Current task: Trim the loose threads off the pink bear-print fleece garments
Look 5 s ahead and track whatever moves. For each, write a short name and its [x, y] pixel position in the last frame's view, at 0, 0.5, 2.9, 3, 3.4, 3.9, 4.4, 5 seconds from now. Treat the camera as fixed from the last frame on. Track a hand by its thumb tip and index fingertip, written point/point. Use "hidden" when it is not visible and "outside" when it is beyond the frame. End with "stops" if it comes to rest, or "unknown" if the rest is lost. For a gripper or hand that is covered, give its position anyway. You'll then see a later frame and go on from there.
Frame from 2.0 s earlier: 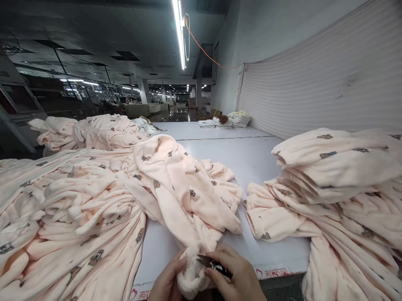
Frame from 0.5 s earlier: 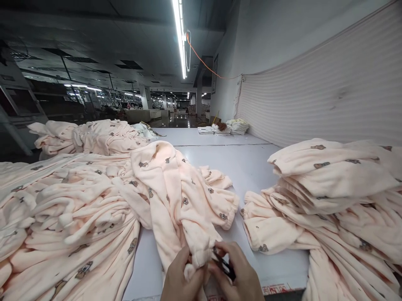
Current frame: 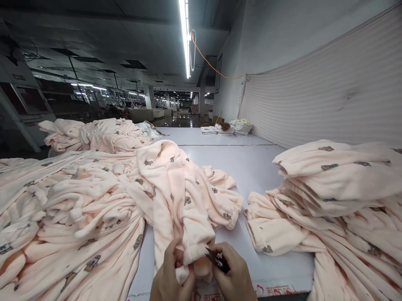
black thread snips: [218, 260] [208, 266] hidden hidden [208, 248] [213, 248] [215, 255] [220, 255]
pink bear-print fleece garment: [175, 199] [174, 200] [150, 202] [152, 203] [152, 202] [153, 201] stops
left hand: [188, 264]/[188, 244] [188, 255]/[191, 249] [180, 253]/[179, 244] [189, 242]/[188, 236] [179, 246]/[180, 234] [187, 251]/[187, 243] [190, 244]/[203, 245] [197, 246]/[206, 245]
right hand: [215, 261]/[210, 257] [198, 268]/[206, 257] unknown

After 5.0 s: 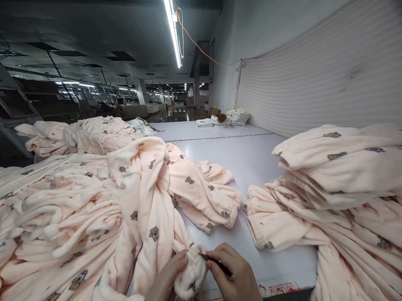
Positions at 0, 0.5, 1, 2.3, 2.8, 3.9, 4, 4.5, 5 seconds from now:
black thread snips: [217, 263] [208, 258] [240, 213] [225, 225] [219, 219] [238, 210] [234, 213] [222, 218] [237, 216]
pink bear-print fleece garment: [143, 205] [145, 200] [143, 193] stops
pink bear-print fleece garment: [201, 191] [201, 191] [196, 190] [196, 190] [194, 191] [195, 194] [195, 195] [190, 197] [188, 202]
left hand: [191, 256]/[201, 252] [196, 248]/[208, 246] unknown
right hand: [208, 262]/[202, 257] [213, 263]/[207, 253] [230, 213]/[230, 217] [229, 230]/[224, 215] [223, 224]/[216, 213] [232, 211]/[232, 210] [232, 212]/[232, 208] [222, 221]/[216, 213] [231, 222]/[227, 214]

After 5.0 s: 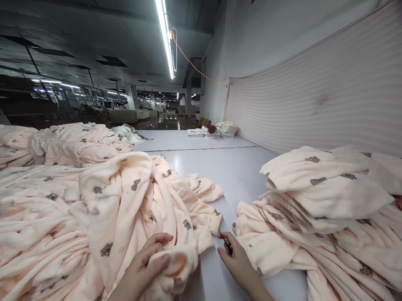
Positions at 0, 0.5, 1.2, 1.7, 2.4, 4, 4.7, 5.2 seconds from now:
black thread snips: [226, 242] [217, 235] [214, 252] [218, 255] [218, 231] [225, 227] [223, 206] [233, 230]
pink bear-print fleece garment: [173, 230] [187, 225] [179, 222] [178, 222] [150, 232] stops
pink bear-print fleece garment: [203, 187] [203, 187] [203, 187] [203, 187] [203, 187] [203, 187] [194, 203] [193, 253]
left hand: [169, 253]/[168, 265] [183, 288]/[183, 277] [195, 239]/[203, 246] [193, 238]/[202, 250] [205, 244]/[204, 239] [198, 243]/[198, 245] unknown
right hand: [220, 250]/[216, 240] [215, 238]/[211, 236] [207, 254]/[205, 249] [214, 252]/[208, 248] [210, 230]/[208, 236] [222, 229]/[219, 231] [221, 206]/[219, 201] [223, 285]/[215, 271]

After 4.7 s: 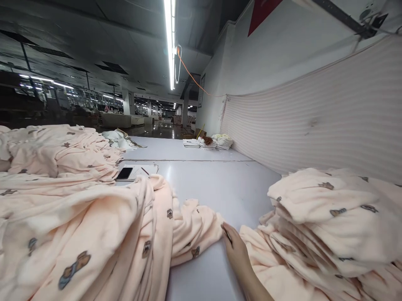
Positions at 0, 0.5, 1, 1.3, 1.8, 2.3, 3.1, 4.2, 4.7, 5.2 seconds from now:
black thread snips: [226, 233] [242, 270] outside outside outside outside outside outside outside [215, 251]
pink bear-print fleece garment: [193, 230] outside outside outside outside outside outside outside outside [207, 266]
right hand: [225, 234]/[221, 226] outside outside outside outside outside outside outside outside [211, 251]/[209, 257]

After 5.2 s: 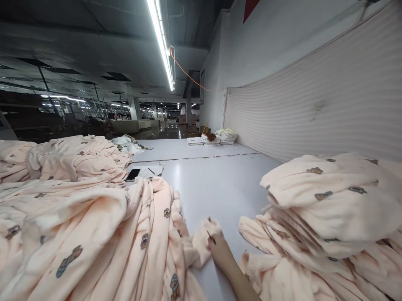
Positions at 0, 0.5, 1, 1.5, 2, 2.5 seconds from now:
black thread snips: [211, 237] [239, 253] outside outside outside outside
pink bear-print fleece garment: [198, 248] [209, 260] [206, 287] [203, 299] outside outside
right hand: [208, 238]/[205, 243] [234, 253]/[232, 253] [247, 297]/[244, 290] outside outside outside

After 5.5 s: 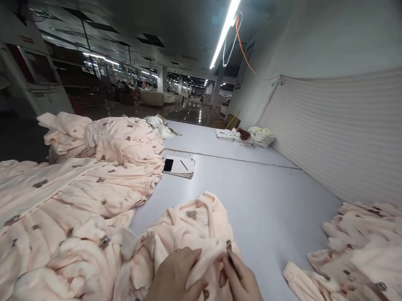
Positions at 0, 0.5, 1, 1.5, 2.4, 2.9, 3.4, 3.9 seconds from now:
black thread snips: [230, 255] [232, 251] [215, 268] [198, 255] [176, 256] [172, 262] [168, 264] [208, 225]
pink bear-print fleece garment: [185, 255] [185, 256] [177, 271] [142, 291] [157, 276] [156, 278] [159, 274] [185, 242]
left hand: [199, 278]/[201, 253] [213, 293]/[206, 286] [181, 295]/[180, 262] outside [156, 261]/[164, 261] [150, 266]/[156, 264] [153, 264]/[158, 262] [197, 222]/[197, 221]
right hand: [226, 249]/[222, 263] [223, 246]/[219, 242] [205, 273]/[201, 264] [197, 255]/[194, 241] [177, 260]/[169, 257] [178, 265]/[168, 260] [175, 268]/[165, 267] [200, 223]/[197, 221]

